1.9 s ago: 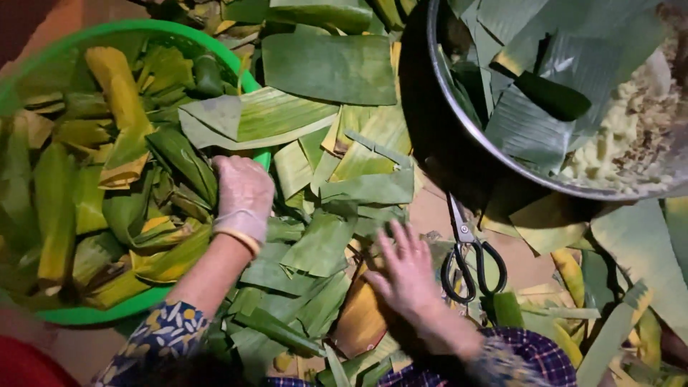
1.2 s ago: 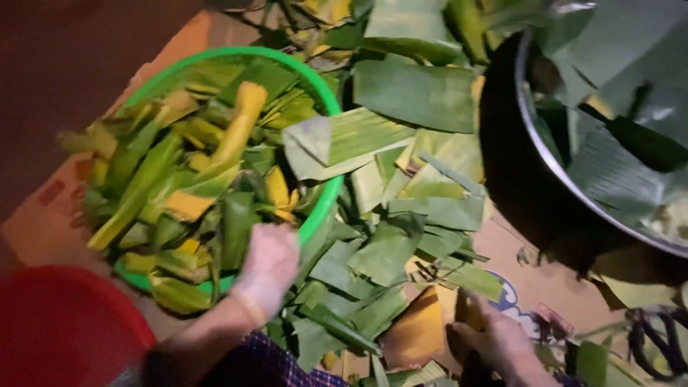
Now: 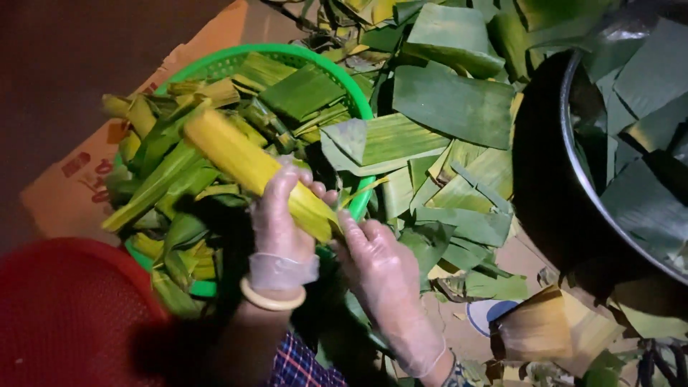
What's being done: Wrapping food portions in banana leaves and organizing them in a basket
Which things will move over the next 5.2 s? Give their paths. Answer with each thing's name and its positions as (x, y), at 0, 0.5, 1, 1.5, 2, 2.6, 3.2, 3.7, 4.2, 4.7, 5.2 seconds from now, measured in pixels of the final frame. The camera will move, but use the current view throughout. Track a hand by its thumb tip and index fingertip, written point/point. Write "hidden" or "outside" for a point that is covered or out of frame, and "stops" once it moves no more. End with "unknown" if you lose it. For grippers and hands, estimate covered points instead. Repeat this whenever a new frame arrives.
yellow banana leaf parcel: (258, 172) (314, 228) (298, 268) (314, 325) (323, 314) (301, 139) (300, 144) stops
striped banana leaf sheet: (385, 144) (385, 144) (385, 144) (385, 144) (385, 144) (385, 144) (388, 176) (380, 182) stops
long yellow-green banana leaf parcel: (156, 183) (156, 183) (156, 183) (156, 183) (156, 183) (156, 183) (156, 183) (183, 160) (146, 131) (275, 174) (319, 180)
left hand: (292, 175)/(291, 165) (339, 255)/(322, 222) (325, 289)/(320, 255) (332, 342)/(324, 298) (340, 304)/(345, 253) (301, 135)/(301, 133) (315, 152)/(305, 136) (195, 169)/(180, 157) (155, 150)/(132, 106) (304, 168)/(290, 166) (371, 208)/(338, 192)
right hand: (338, 250)/(341, 211) (356, 283)/(374, 256) (331, 339)/(340, 324) (350, 327)/(325, 299) (357, 295)/(346, 262) (317, 178)/(324, 123) (389, 254)/(380, 228) (291, 204)/(285, 179) (295, 211)/(291, 173) (338, 217)/(342, 193) (361, 233)/(369, 216)

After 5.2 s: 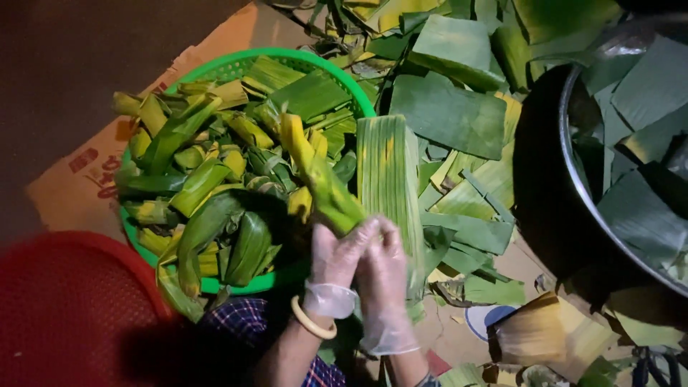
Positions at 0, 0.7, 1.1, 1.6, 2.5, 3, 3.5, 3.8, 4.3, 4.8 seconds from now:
long yellow-green banana leaf parcel: (323, 181) (340, 263) (329, 217) (334, 137) (326, 128) stops
dark green banana leaf parcel: (206, 228) (206, 228) (206, 228) (206, 228) (249, 230) (327, 181) (295, 179) (297, 176) (309, 165) (309, 165)
olive-yellow banana leaf parcel: (179, 292) (179, 292) (179, 292) (179, 292) (179, 292) (179, 292) (178, 260) (82, 239) (272, 270) (242, 215)
left hand: (373, 210)/(341, 194) (367, 251)/(351, 220) (314, 222)/(322, 196) (207, 273)/(180, 247) (236, 253)/(225, 243) (313, 220)/(312, 208) (165, 267)/(148, 256) (67, 246)/(57, 237) (279, 311)/(276, 242) (247, 240)/(248, 195)
right hand: (362, 235)/(371, 218) (382, 242)/(359, 223) (337, 236)/(358, 199) (329, 148)/(342, 143) (275, 231)/(278, 203) (325, 174)/(340, 148) (286, 183)/(310, 150) (286, 200)/(309, 159) (273, 294)/(279, 248) (281, 207)/(296, 162)

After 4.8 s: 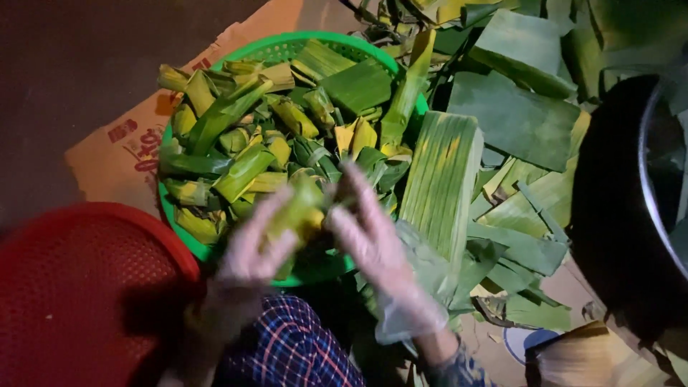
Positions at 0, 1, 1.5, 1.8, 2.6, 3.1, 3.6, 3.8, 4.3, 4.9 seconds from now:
long yellow-green banana leaf parcel: (406, 95) (407, 101) (468, 245) (451, 287) (409, 269) (404, 288) (384, 251) (400, 242) (441, 250) (403, 277)
olive-yellow banana leaf parcel: (292, 215) (285, 181) (285, 198) stops
left hand: (293, 241)/(296, 193) (285, 199)/(272, 165) (408, 236)/(398, 200) (405, 241)/(436, 233) (382, 294)/(379, 251) (368, 307)/(358, 269) (366, 268)/(364, 236) (372, 257)/(376, 235) (388, 279)/(410, 258) (408, 303)/(412, 278)
right hand: (339, 213)/(350, 165) (403, 136)/(395, 127) (452, 280)/(472, 251) (447, 323)/(451, 312) (416, 328)/(423, 295) (447, 318)/(463, 284) (429, 243)/(457, 212) (489, 297)/(531, 266) (417, 292)/(437, 281) (451, 347)/(443, 329)

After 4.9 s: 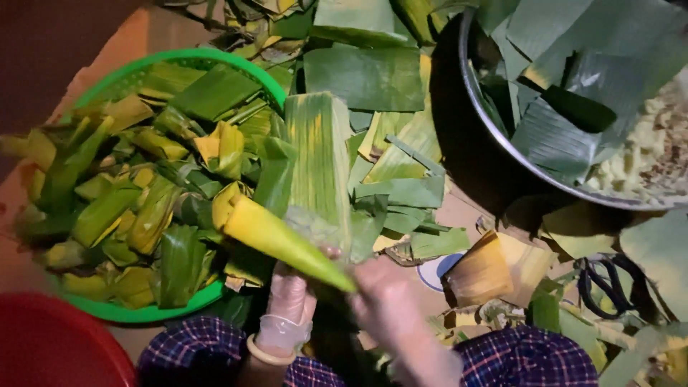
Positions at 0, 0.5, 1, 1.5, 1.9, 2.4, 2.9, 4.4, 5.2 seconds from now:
long yellow-green banana leaf parcel: (288, 243) (270, 250) (267, 263) (298, 301) (305, 321) (338, 276) (350, 351) (412, 282) (416, 269)
left hand: (312, 264)/(314, 241) (305, 274)/(299, 249) (295, 253)/(299, 254) (327, 302)/(334, 300) (348, 327)/(337, 300) (346, 321)/(330, 282) (367, 339)/(370, 299) (355, 281)/(357, 278) (361, 358)/(362, 327)
right hand: (357, 287)/(346, 274) (332, 318)/(338, 256) (355, 311)/(341, 276) (359, 346)/(363, 336) (357, 338)/(362, 287) (389, 322)/(380, 295) (386, 330)/(362, 302) (436, 288)/(412, 257) (436, 288)/(437, 254)

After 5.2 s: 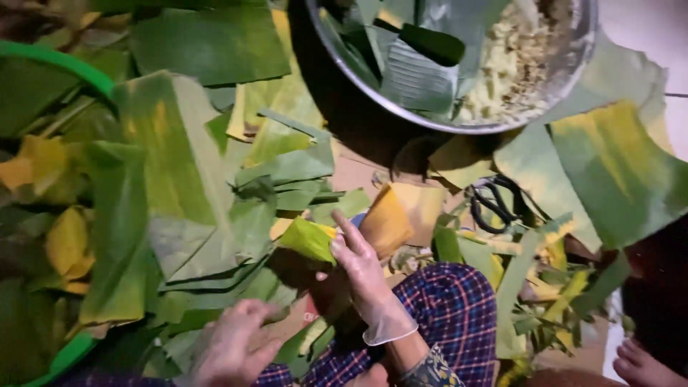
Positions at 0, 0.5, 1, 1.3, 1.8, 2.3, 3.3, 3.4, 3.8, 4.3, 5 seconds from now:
long yellow-green banana leaf parcel: (308, 240) (238, 304) (242, 301) (249, 302) (256, 302) (256, 303) (369, 225) (400, 225) (324, 217) (304, 216) (282, 232)
brown-tipped banana leaf strip: hidden hidden hidden hidden (407, 188) (416, 155) (304, 213) (346, 206) (305, 207) (315, 191) (306, 211)
thin leaf tie: hidden hidden hidden hidden hidden hidden hidden hidden hidden (216, 241) (271, 261)
bunch of leaf scraps: (543, 285) (543, 285) (539, 236) (436, 199) (443, 233) stops
left hand: (279, 343)/(275, 312) (223, 296)/(233, 276) (227, 292)/(240, 276) (235, 293)/(245, 269) (243, 292)/(253, 267) (262, 301)/(255, 272) (293, 177)/(289, 176) (298, 175)/(296, 172) (288, 244)/(285, 231) (181, 185)/(171, 170) (266, 270)/(270, 259)
right hand: (328, 252)/(328, 219) (485, 199)/(488, 192) (552, 267)/(561, 241) (487, 221)/(501, 174) (499, 268)/(493, 260) (446, 180)/(455, 188) (385, 238)/(373, 212) (412, 239)/(393, 216) (328, 225)/(333, 202) (300, 226)/(318, 202) (294, 251)/(294, 218)

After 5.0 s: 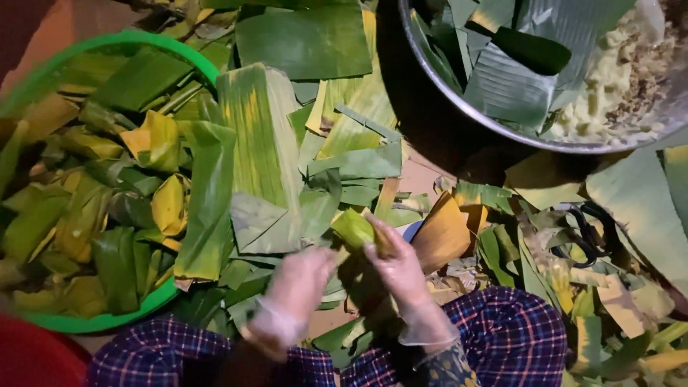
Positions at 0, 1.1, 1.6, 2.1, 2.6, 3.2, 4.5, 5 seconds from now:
long yellow-green banana leaf parcel: (354, 230) (348, 263) (322, 261) (333, 279) (333, 282) (329, 284) (177, 178) (195, 200)
dark green banana leaf parcel: (206, 201) (206, 201) (206, 201) (206, 201) (206, 201) (206, 201) (206, 201) (188, 167)
thin leaf tie: (340, 256) (357, 263) (346, 270) (337, 266) (340, 281) (337, 281) hidden hidden
left hand: (334, 264)/(339, 254) (349, 267)/(350, 240) (338, 276)/(333, 239) (336, 289)/(322, 248) (326, 253)/(338, 250) (319, 249)/(346, 251) (171, 180)/(181, 165) (188, 193)/(193, 179)
right hand: (363, 250)/(366, 218) (374, 261)/(371, 256) (359, 287)/(350, 273) (343, 277)/(339, 263) (348, 286)/(339, 283) (338, 280)/(331, 279) (199, 216)/(180, 188) (207, 216)/(240, 162)

